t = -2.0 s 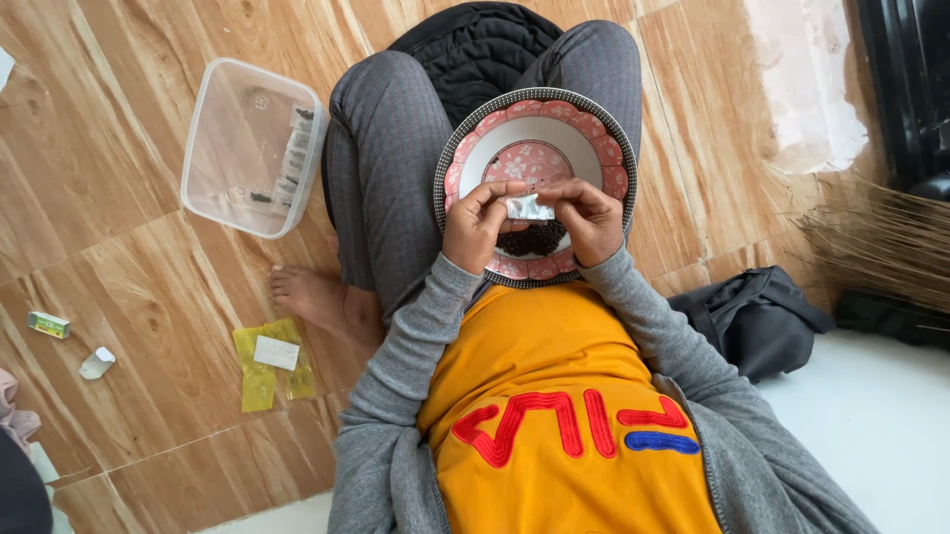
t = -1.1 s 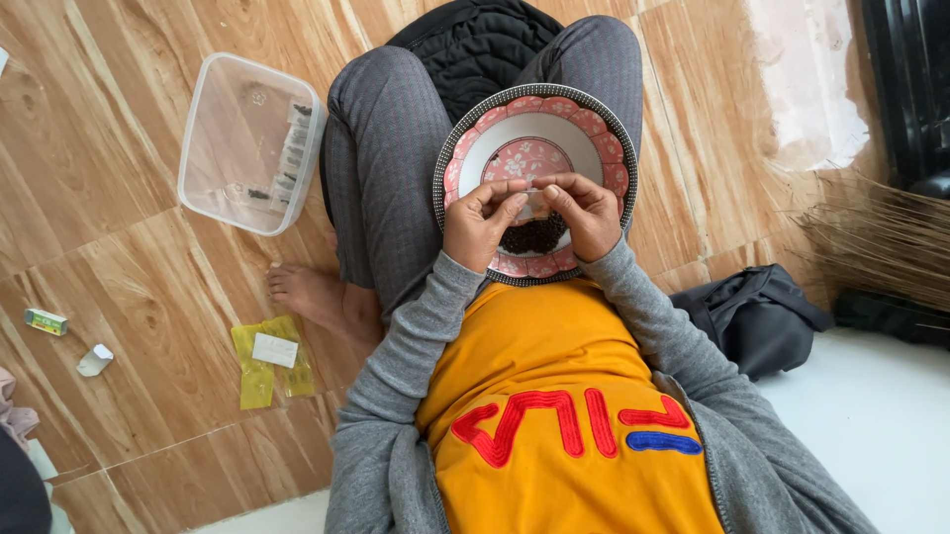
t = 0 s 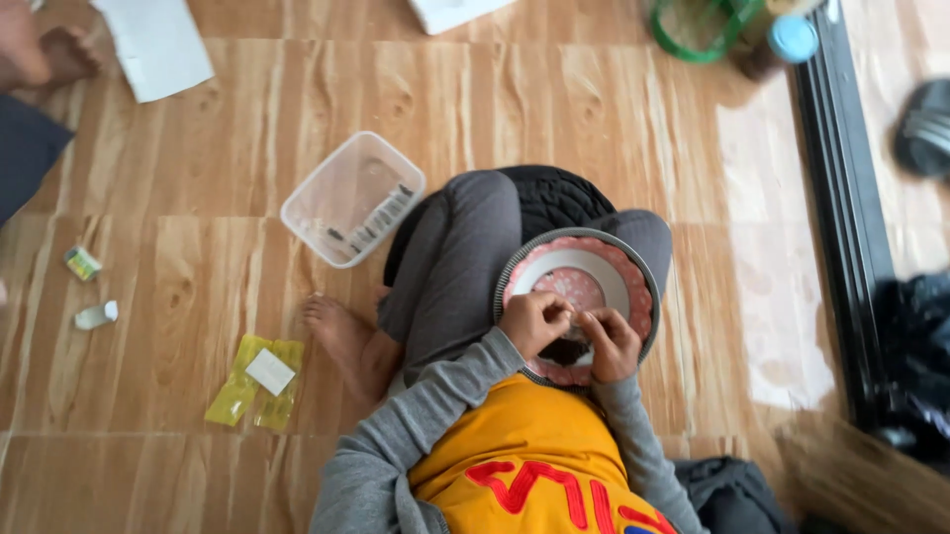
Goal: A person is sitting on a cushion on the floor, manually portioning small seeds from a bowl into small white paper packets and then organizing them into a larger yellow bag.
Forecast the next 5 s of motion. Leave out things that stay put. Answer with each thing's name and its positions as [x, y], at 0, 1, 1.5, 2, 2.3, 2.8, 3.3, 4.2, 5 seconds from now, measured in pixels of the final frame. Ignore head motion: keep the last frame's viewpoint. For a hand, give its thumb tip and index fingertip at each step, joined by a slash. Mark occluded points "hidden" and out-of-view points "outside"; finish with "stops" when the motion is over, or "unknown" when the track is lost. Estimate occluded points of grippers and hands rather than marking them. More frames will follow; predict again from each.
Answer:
small seed-filled packet: [573, 317] [570, 319] [566, 318] [529, 318] hidden hidden hidden [565, 326] [565, 316]
left hand: [569, 313]/[571, 306] [567, 322]/[562, 319] [560, 314]/[558, 309] [564, 308]/[563, 306] [536, 496]/[560, 482] [618, 393]/[637, 371] [588, 325]/[583, 294] [562, 318]/[563, 316] [561, 313]/[563, 316]
right hand: [582, 309]/[583, 314] [567, 327]/[582, 318] [579, 318]/[585, 306] [588, 322]/[584, 326] [583, 320]/[581, 329] [582, 321]/[578, 325] [580, 320]/[581, 327] [574, 322]/[575, 315] [560, 336]/[571, 323]

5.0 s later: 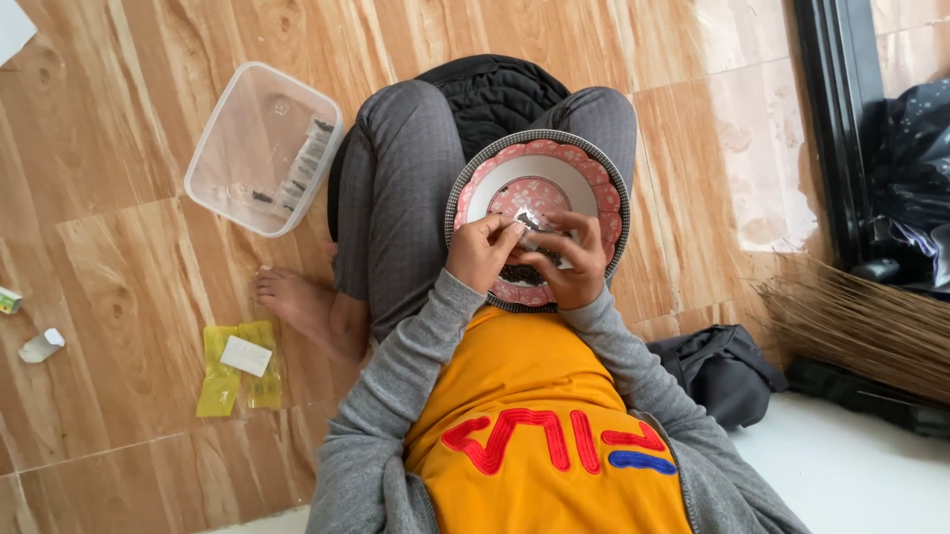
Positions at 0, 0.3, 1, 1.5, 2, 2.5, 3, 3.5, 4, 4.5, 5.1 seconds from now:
small seed-filled packet: [525, 224] [527, 232] [522, 239] [268, 156] [271, 170] [276, 180] [263, 180] [264, 179] [264, 177] [260, 186] [260, 186]
left hand: [519, 223]/[523, 225] [526, 236]/[528, 232] [512, 223]/[509, 223] [250, 160]/[250, 156] [247, 165]/[246, 169] [244, 177]/[250, 177] [210, 173]/[219, 166] [246, 174]/[246, 165] [235, 173]/[232, 154] [363, 124]/[370, 111] [435, 268]/[414, 232]
right hand: [521, 251]/[530, 234] [528, 240]/[536, 207] [521, 255]/[528, 233] [523, 250]/[521, 238] [526, 249]/[521, 240] [526, 251]/[523, 242] [526, 251]/[522, 242] [529, 253]/[525, 245] [528, 248]/[523, 240] [585, 227]/[584, 222] [594, 226]/[589, 218]

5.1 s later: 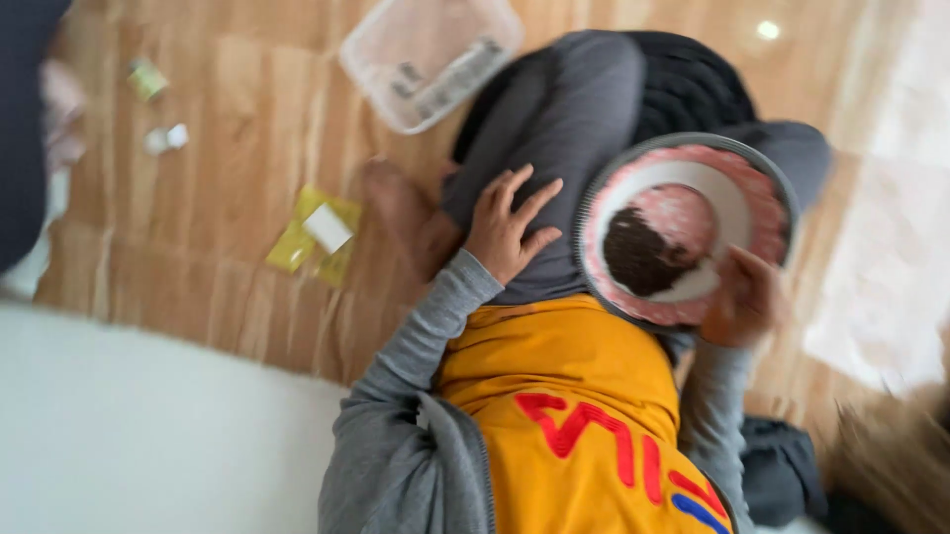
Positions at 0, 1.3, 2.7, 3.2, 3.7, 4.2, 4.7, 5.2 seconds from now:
stack of white packets: [328, 228] [323, 226] [587, 235] [595, 238] [597, 249] [588, 252] [589, 242] [593, 242]
left hand: [558, 229]/[557, 186] [343, 226]/[311, 240] [584, 237]/[584, 228] [591, 239]/[591, 229] [586, 246]/[597, 237] [577, 249]/[594, 234] [576, 241]/[576, 220] [588, 243]/[598, 226]
right hand: [735, 263]/[736, 253] [734, 261]/[735, 257] [610, 261]/[607, 250] [631, 253]/[619, 251] [612, 266]/[648, 225] [623, 263]/[623, 249] [611, 261]/[616, 260] [627, 254]/[637, 246]

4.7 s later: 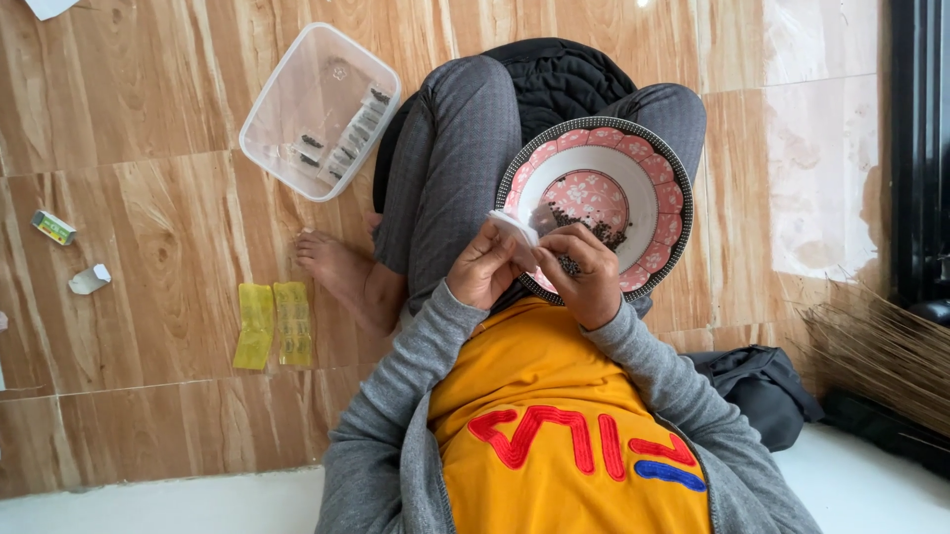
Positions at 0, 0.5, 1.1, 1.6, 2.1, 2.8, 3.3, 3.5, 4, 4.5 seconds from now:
stack of white packets: [515, 237] [518, 237] [526, 240] [527, 240] [529, 236] [514, 229] [502, 221] [499, 219] [507, 235] [472, 253]
single empty translucent packet: hidden hidden hidden hidden [566, 225] [573, 210] [576, 190] [585, 189] stops
left hand: [509, 239]/[500, 221] [517, 239]/[519, 219] [521, 243]/[522, 226] [522, 242]/[521, 221] [522, 240]/[521, 224] [507, 233]/[505, 218] [497, 226]/[493, 210] [498, 225]/[494, 205] [495, 237]/[484, 224] [462, 253]/[454, 235]
right hand: [536, 248]/[539, 246] [549, 237]/[554, 227] [560, 231]/[552, 231] [562, 231]/[550, 229] [562, 230]/[559, 215] [587, 216]/[584, 215] [591, 181]/[602, 159] [618, 188]/[632, 167] [544, 250]/[535, 232] [519, 251]/[504, 246]

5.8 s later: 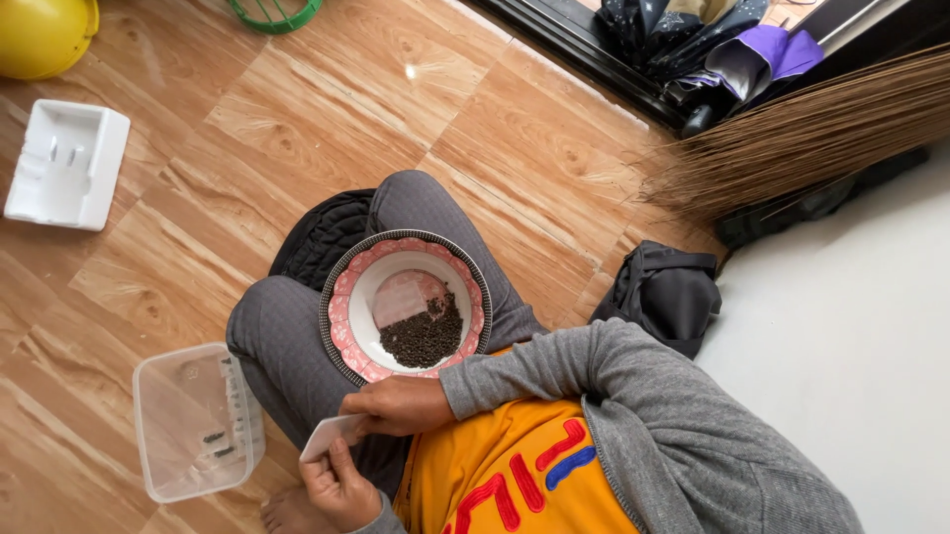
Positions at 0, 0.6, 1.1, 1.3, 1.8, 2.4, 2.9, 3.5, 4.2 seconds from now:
stack of white packets: [332, 436] [350, 443] [351, 431] [338, 440] [335, 445] [333, 446] [348, 464] [352, 425] [349, 427]
left hand: [335, 443]/[331, 437] [346, 441]/[345, 437] [342, 440]/[341, 429] [342, 444]/[326, 435] [334, 452]/[319, 455] [329, 456]/[324, 455] [332, 467]/[326, 465] outside outside
right hand: [358, 431]/[347, 420] [357, 419]/[362, 424] [354, 426]/[357, 421] [350, 428]/[325, 423] [353, 433]/[320, 447] [357, 428]/[335, 424] [358, 445]/[343, 457] [357, 409]/[350, 405] [362, 404]/[353, 407]

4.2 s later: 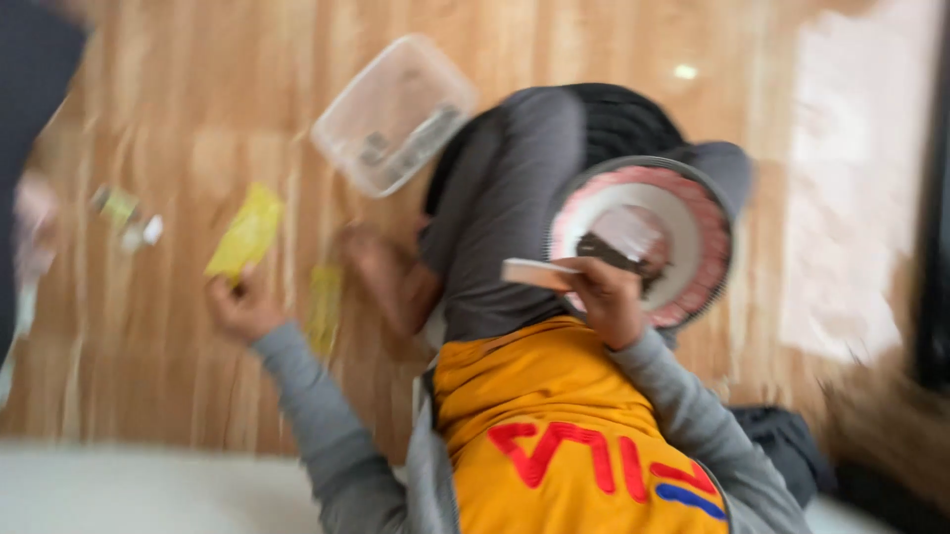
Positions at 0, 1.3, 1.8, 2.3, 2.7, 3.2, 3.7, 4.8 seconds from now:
stack of white packets: [537, 274] [575, 356] [572, 364] [565, 372] [592, 381] [646, 336] [609, 242] [662, 242]
yellow plastic bag: [245, 234] [503, 311] [503, 311] [521, 313] [505, 333] [494, 319] [547, 192] [521, 178]
left hand: [245, 267]/[230, 274] [541, 300]/[542, 298] [550, 306]/[544, 293] [567, 312]/[541, 307] [592, 305]/[561, 303] [585, 281]/[584, 277] [617, 261]/[574, 178] [554, 155]/[553, 131]
right hand: [567, 274]/[558, 267] [617, 364]/[571, 342] [614, 375]/[552, 352] [591, 370]/[555, 365] [611, 372]/[588, 359] [660, 311]/[653, 301] [639, 252]/[644, 241] [678, 254]/[687, 241]

